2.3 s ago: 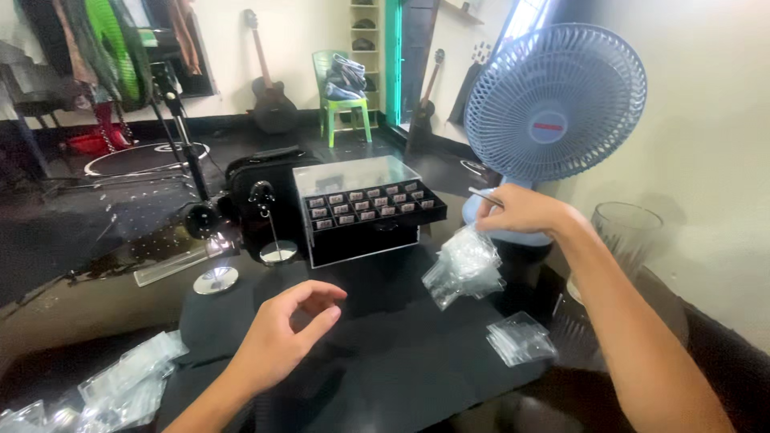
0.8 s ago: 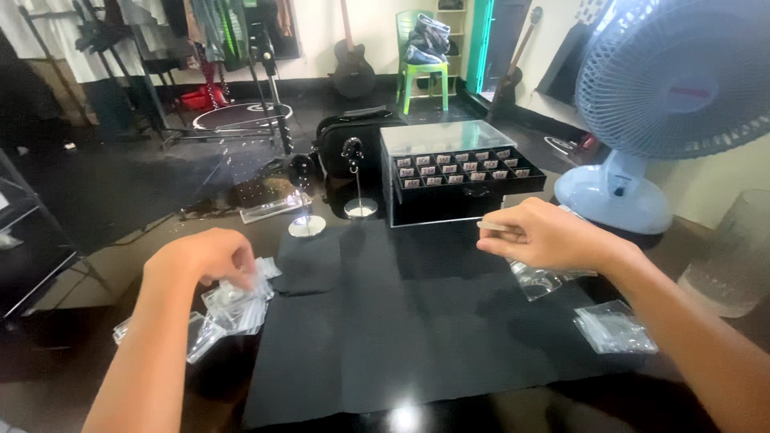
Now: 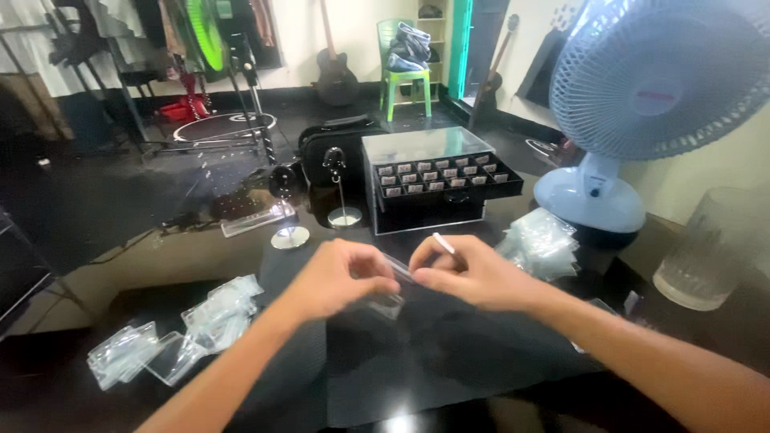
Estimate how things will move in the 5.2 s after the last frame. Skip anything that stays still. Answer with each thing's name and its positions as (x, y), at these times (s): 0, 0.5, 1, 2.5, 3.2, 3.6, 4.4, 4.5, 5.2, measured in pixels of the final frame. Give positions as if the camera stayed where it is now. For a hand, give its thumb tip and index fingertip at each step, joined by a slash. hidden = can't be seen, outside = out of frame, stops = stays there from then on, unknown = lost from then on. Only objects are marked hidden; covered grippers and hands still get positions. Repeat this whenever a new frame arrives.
metal tweezers: (446, 247) (447, 253) (446, 251) (494, 157) (496, 154) (489, 160) stops
small clear zip bag: (387, 289) (411, 276) (414, 281) (391, 273) stops
left hand: (402, 290)/(396, 281) (410, 282)/(414, 256) (415, 288)/(422, 287) (406, 290)/(401, 253) stops
right hand: (418, 277)/(413, 277) (418, 280)/(412, 286) (421, 281)/(422, 286) (472, 164)/(488, 174) (480, 152)/(495, 163) (466, 168)/(479, 176) (470, 167)/(486, 177) (473, 164)/(485, 173) (475, 161)/(488, 171)

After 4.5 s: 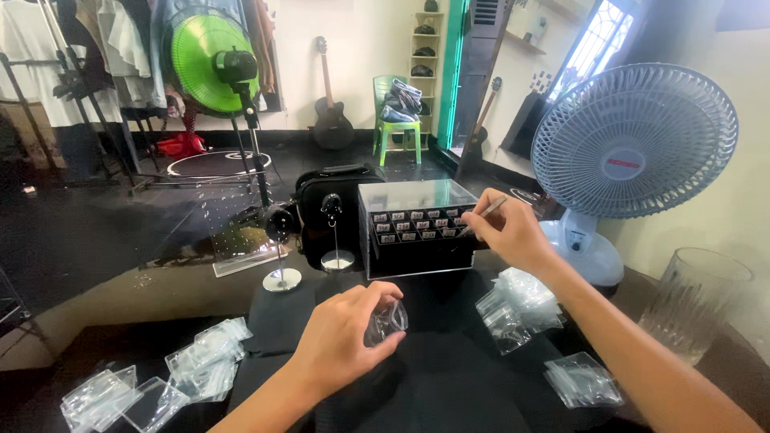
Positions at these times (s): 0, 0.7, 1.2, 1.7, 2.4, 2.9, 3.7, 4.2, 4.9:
metal tweezers: (482, 215) (483, 215) (483, 213) (486, 213) (481, 225) (437, 278) (430, 296) (427, 305) (435, 296)
small clear zip bag: (386, 320) (386, 320) (386, 320) (387, 319) (385, 314) (391, 318) (399, 324) (406, 329) (406, 324)
tiny silver jewelry piece: hidden hidden hidden (455, 232) (443, 247) (407, 306) hidden hidden hidden
left hand: (401, 337)/(397, 300) (401, 337)/(397, 300) (401, 338)/(397, 301) (401, 336)/(396, 300) (407, 330)/(388, 294) (417, 339)/(391, 297) (400, 308)/(396, 287) stops
right hand: (465, 216)/(476, 226) (467, 214)/(479, 224) (469, 211)/(482, 222) (474, 207)/(486, 220) (470, 215)/(485, 229) (424, 271)/(435, 283) (408, 305)/(410, 302) (409, 313)/(406, 313) (411, 305)/(408, 306)

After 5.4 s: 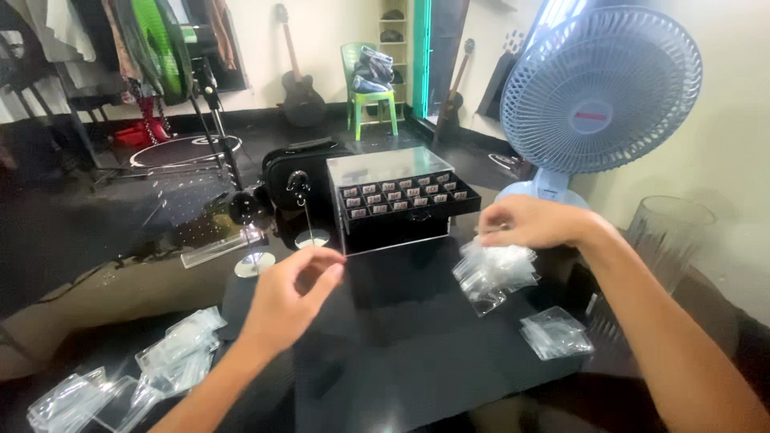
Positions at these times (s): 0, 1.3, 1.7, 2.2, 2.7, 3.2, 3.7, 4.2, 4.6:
metal tweezers: (496, 227) hidden (400, 291) (395, 289) (393, 287) (479, 173) (446, 181) (454, 175) (411, 243)
small clear zip bag: hidden (232, 297) (357, 318) (364, 321) (371, 307) (353, 303) (355, 305) (355, 301) (360, 301)
tiny silver jewelry piece: hidden hidden hidden hidden hidden hidden hidden (415, 202) (380, 286)
left hand: (339, 266)/(345, 262) (227, 313)/(225, 311) (362, 305)/(364, 317) (368, 307)/(372, 301) (382, 308)/(364, 307) (374, 311)/(361, 277) (375, 312)/(364, 281) (376, 311)/(363, 276) (390, 317)/(360, 273)
right hand: (479, 237)/(481, 239) (412, 293)/(398, 292) (374, 300)/(371, 307) (382, 310)/(383, 322) (382, 301)/(393, 315) (486, 141)/(469, 177) (430, 186)/(445, 192) (442, 167)/(459, 176) (396, 242)/(413, 246)

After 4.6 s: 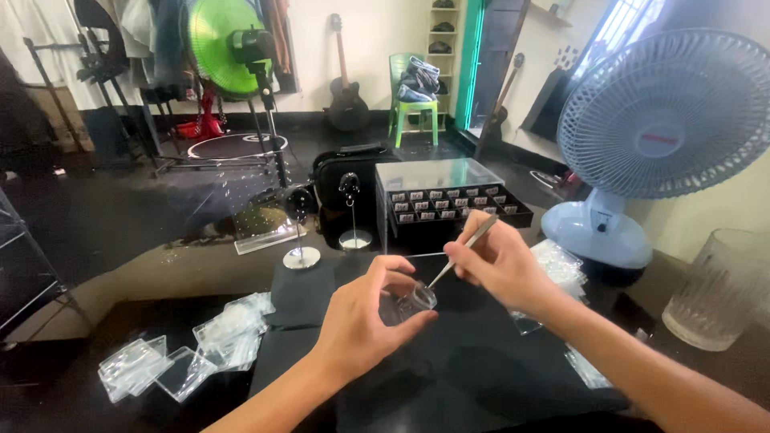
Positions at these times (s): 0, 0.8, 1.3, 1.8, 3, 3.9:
metal tweezers: (462, 250) (444, 282) (446, 281) (444, 276) hidden hidden
small clear zip bag: (408, 301) (409, 295) (418, 313) (416, 304) (509, 278) hidden
left hand: (436, 320)/(410, 274) (430, 302)/(423, 283) (415, 298)/(417, 309) (417, 294)/(415, 283) (350, 253)/(350, 239) (245, 328)/(251, 305)
right hand: (447, 248)/(463, 254) (428, 289)/(429, 295) (426, 298)/(428, 301) (423, 290)/(426, 293) (511, 252)/(507, 260) (502, 268)/(496, 265)

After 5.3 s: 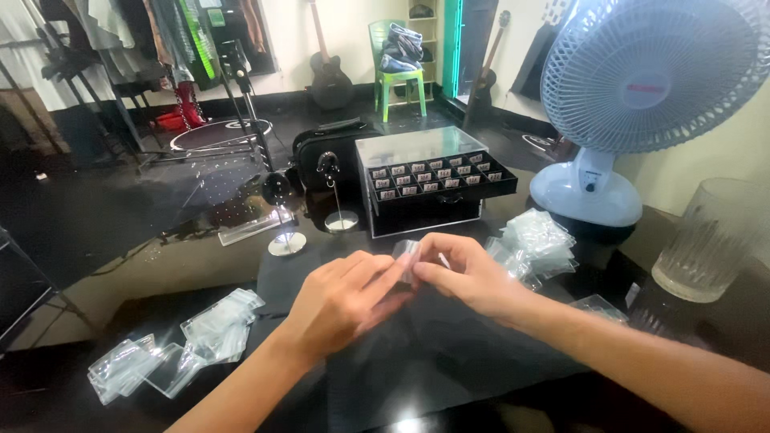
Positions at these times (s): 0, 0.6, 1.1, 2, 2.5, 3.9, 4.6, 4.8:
metal tweezers: (443, 260) (434, 291) (437, 274) (474, 198) (493, 159) (481, 164) (450, 211) (430, 241)
small clear zip bag: (405, 262) (408, 301) (399, 304) (390, 273) stops
tiny silver jewelry piece: hidden hidden hidden hidden hidden (449, 186) (410, 242) (405, 273)
left hand: (406, 291)/(408, 265) (398, 294)/(394, 298) (391, 285)/(393, 289) (402, 276)/(396, 255) (403, 291)/(398, 257) (406, 296)/(395, 259) (403, 289)/(385, 246) (411, 292)/(385, 243)
right hand: (411, 270)/(410, 274) (410, 294)/(409, 300) (410, 283)/(409, 299) (424, 239)/(408, 259) (484, 159)/(494, 156) (473, 159)/(488, 170) (440, 207)/(451, 211) (410, 250)/(428, 255)

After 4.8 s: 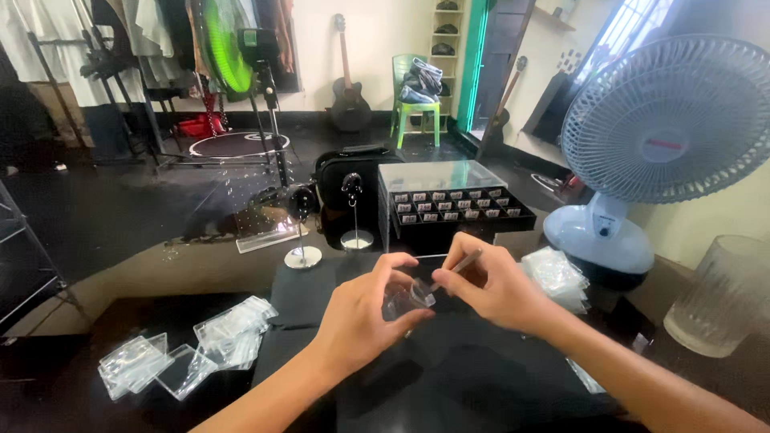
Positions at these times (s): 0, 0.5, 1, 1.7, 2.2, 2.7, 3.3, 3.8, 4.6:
metal tweezers: (456, 268) (443, 287) (445, 276) (438, 283) (457, 280) hidden hidden (498, 260) (466, 272)
small clear zip bag: (408, 300) (414, 312) (419, 311) (419, 311) (423, 302) (545, 267) hidden hidden hidden
small clear zip bag: hidden hidden hidden hidden hidden hidden (253, 311) (243, 312) (341, 286)
left hand: (434, 316)/(412, 266) (445, 326)/(416, 269) (423, 303)/(421, 300) (421, 296)/(417, 295) (419, 290)/(417, 289) (383, 284)/(388, 272) (254, 320)/(247, 294) (236, 330)/(235, 295) (351, 263)/(361, 259)
right hand: (435, 275)/(453, 282) (423, 298)/(431, 304) (427, 296)/(425, 293) (423, 294)/(424, 294) (434, 284)/(431, 284) (550, 246)/(556, 251) (515, 238)/(518, 249) (491, 269)/(488, 269) (455, 281)/(447, 286)

